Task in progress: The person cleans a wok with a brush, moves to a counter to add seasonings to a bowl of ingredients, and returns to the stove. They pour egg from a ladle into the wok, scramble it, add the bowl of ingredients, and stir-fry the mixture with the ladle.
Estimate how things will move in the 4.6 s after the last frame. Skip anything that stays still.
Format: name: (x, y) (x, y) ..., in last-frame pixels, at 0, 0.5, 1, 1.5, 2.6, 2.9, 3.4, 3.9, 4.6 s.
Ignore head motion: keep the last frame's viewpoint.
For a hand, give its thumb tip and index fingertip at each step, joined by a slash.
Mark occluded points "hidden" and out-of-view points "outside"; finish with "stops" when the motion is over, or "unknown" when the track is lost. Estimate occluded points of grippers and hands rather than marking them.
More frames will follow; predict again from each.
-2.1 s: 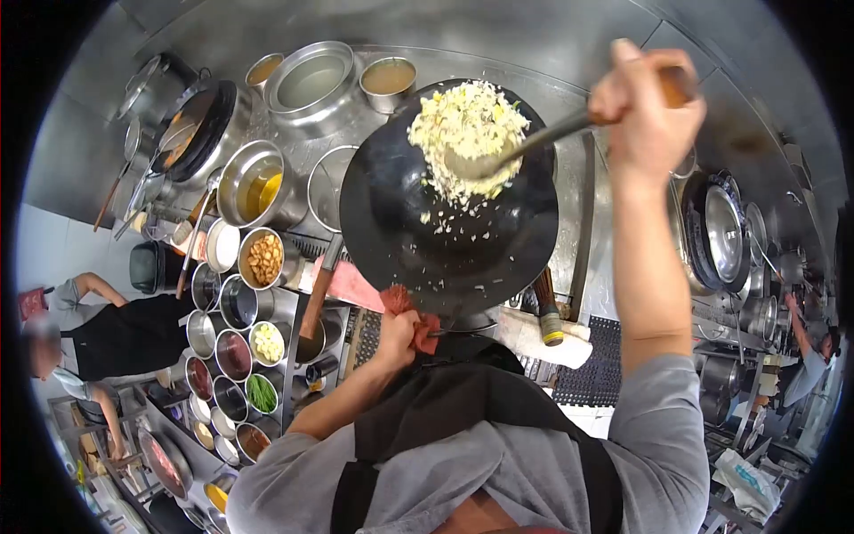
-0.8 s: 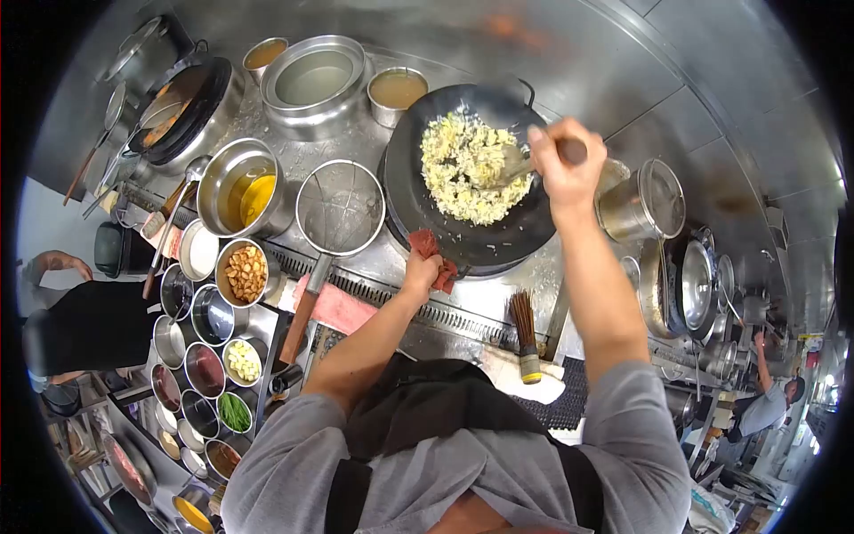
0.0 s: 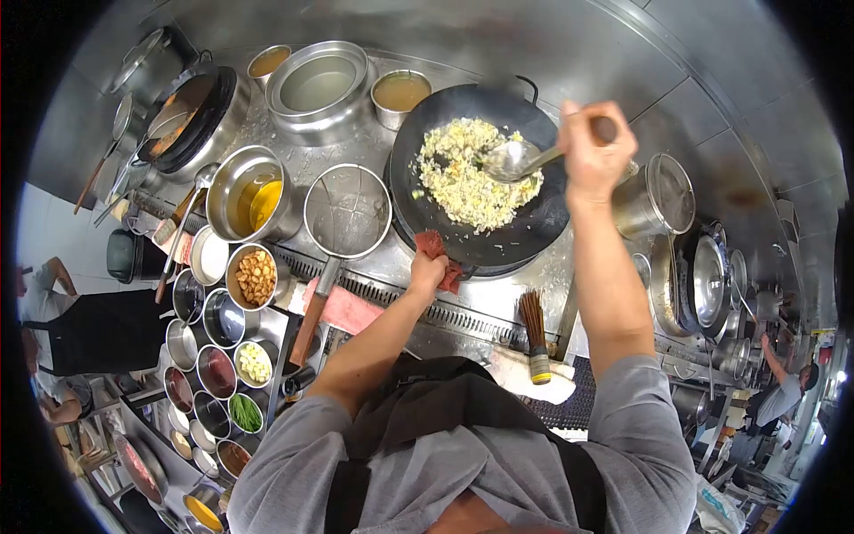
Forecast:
black wok: (480, 176) (482, 177) (483, 178) (484, 177) (456, 255) (479, 232) (471, 261) (475, 216) (482, 178)
long steel ladle with wooden handle: (547, 156) (562, 197) (569, 205) (566, 169) (617, 258) (584, 195) (621, 256) (615, 222) (532, 161)
red cloth: (438, 259) (438, 260) (438, 258) (438, 259) (418, 343) (429, 334) (423, 371) (430, 302) (377, 290)
left hand: (445, 262)/(445, 249) (442, 262)/(444, 251) (443, 261)/(447, 253) (441, 260)/(442, 250) (435, 335)/(438, 311) (434, 335)/(437, 314) (436, 359)/(440, 336) (440, 303)/(445, 286) (390, 282)/(379, 279)
right hand: (565, 103)/(573, 124) (624, 159)/(629, 177) (615, 186)/(620, 200) (622, 143)/(625, 161) (755, 81)/(762, 120) (688, 129)/(694, 143) (703, 189)/(708, 208) (745, 188)/(739, 209) (601, 109)/(603, 130)

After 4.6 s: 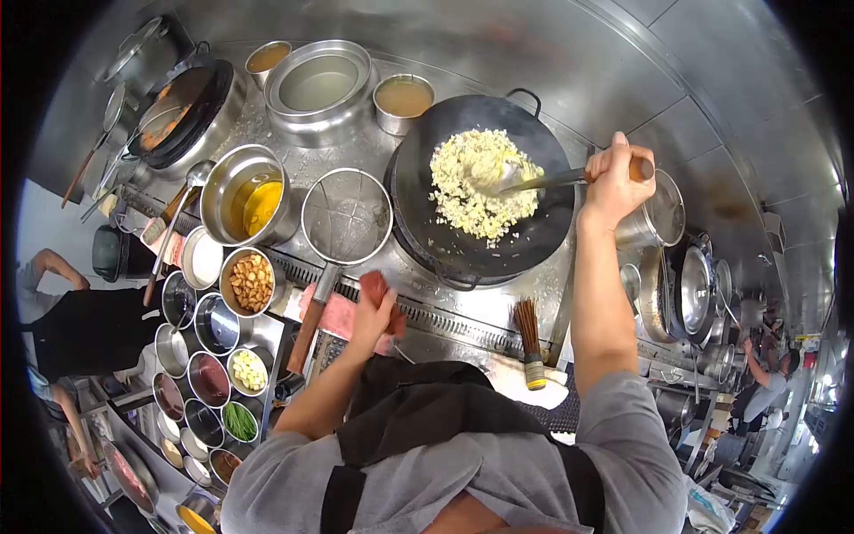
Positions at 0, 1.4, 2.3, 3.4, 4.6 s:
long steel ladle with wooden handle: (550, 180) (574, 242) (502, 315) (524, 280) (534, 262)
red cloth: (380, 299) (356, 331) stops
seasoning bottle with yellow label: (238, 517) (238, 517) (221, 519) (405, 340) (241, 527)
left hand: (395, 291)/(382, 287) (359, 445)/(350, 447) (224, 497)/(216, 507) (415, 301)/(391, 271) (338, 399)/(319, 386)
right hand: (618, 135)/(619, 155) (590, 223)/(598, 233) (534, 358)/(550, 336) (528, 343)/(528, 327) (536, 323)/(546, 301)

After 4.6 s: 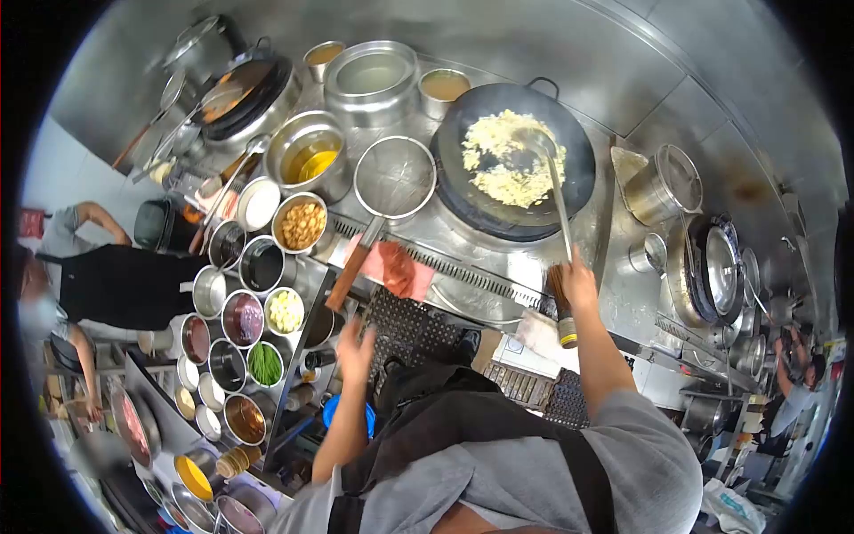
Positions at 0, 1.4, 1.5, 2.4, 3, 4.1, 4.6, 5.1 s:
black wok: (515, 156) (515, 189) (521, 172) (520, 169) (517, 153) (517, 155) (516, 158) (504, 194)
long steel ladle with wooden handle: (560, 207) (588, 283) (569, 239) (572, 230) (558, 191) (573, 211) (548, 184) (604, 268)
red cloth: (396, 267) (484, 246) (484, 225) (480, 231) (479, 213) (478, 214) (478, 215) (475, 252)
left hand: (372, 331)/(355, 320) (493, 237)/(497, 228) (487, 230)/(490, 223) (489, 234)/(496, 225) (485, 216)/(490, 209) (484, 216)/(488, 209) (485, 215)/(489, 215) (485, 239)/(489, 229)
right hand: (566, 265)/(574, 245) (641, 349)/(638, 323) (609, 304)/(610, 279) (607, 307)/(604, 276) (570, 233)/(572, 217) (585, 276)/(593, 253) (569, 239)/(571, 212) (653, 357)/(652, 325)

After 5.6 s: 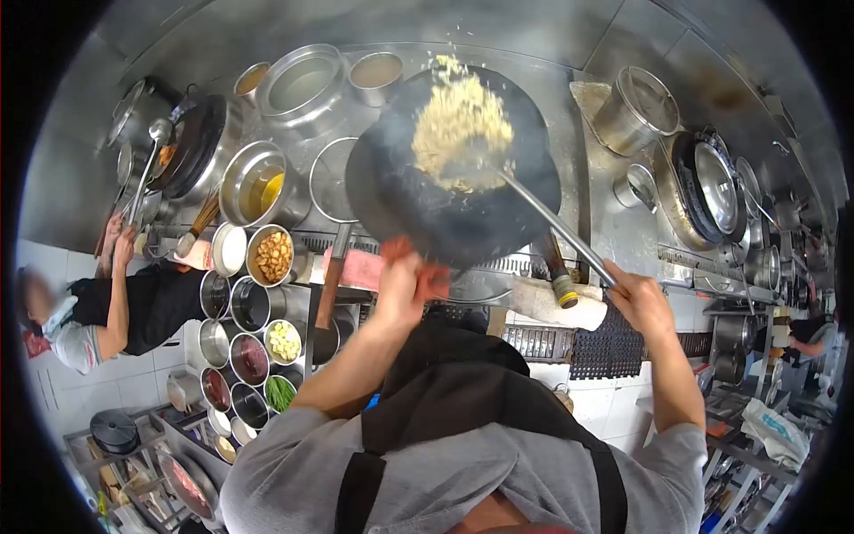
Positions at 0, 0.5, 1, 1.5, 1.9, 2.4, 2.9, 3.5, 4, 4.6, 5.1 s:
black wok: (452, 171) (457, 157) (469, 134) (476, 121) (480, 125) (468, 120) (460, 142) (466, 151) (462, 138) (457, 189) (460, 177)
long steel ladle with wooden handle: (547, 214) (546, 223) (531, 170) (503, 205) (503, 205) (504, 202) (544, 221) (541, 182) (593, 188) (525, 252) (555, 240)
red cloth: (419, 270) (426, 235) (435, 202) (438, 198) (437, 198) (436, 196) (437, 210) (438, 239) (420, 236) (414, 272) (413, 253)
left hand: (426, 267)/(428, 235) (433, 229)/(437, 211) (437, 196)/(441, 188) (442, 194)/(443, 197) (437, 195)/(435, 198) (446, 190)/(451, 192) (442, 203)/(447, 187) (446, 227)/(446, 210) (430, 234)/(417, 207) (423, 266)/(428, 256) (427, 254)/(434, 251)
right hand: (614, 294)/(607, 259) (618, 298)/(608, 265) (558, 239)/(558, 207) (537, 333)/(541, 335) (505, 324)/(510, 322) (531, 289)/(539, 251) (596, 290)/(593, 265) (588, 251)/(585, 225) (600, 274)/(615, 238) (557, 319)/(547, 296) (581, 339)/(576, 303)

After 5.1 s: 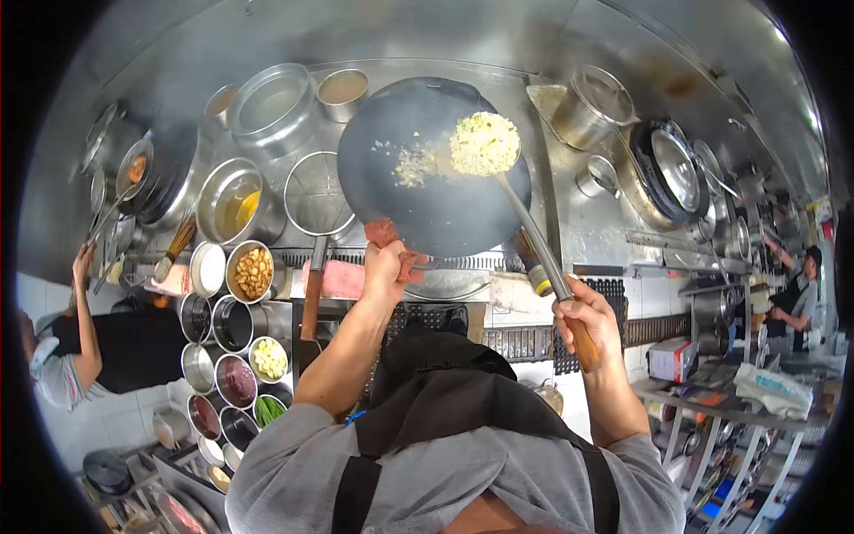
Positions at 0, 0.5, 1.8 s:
black wok: (434, 174) (574, 254) (583, 518)
long steel ladle with wooden handle: (527, 224) (580, 347) outside
red cloth: (395, 250) (478, 310) (581, 466)
left hand: (408, 249)/(414, 245) (489, 315)/(495, 298) (577, 469)/(584, 472)
right hand: (566, 306)/(555, 277) (589, 432)/(586, 398) outside

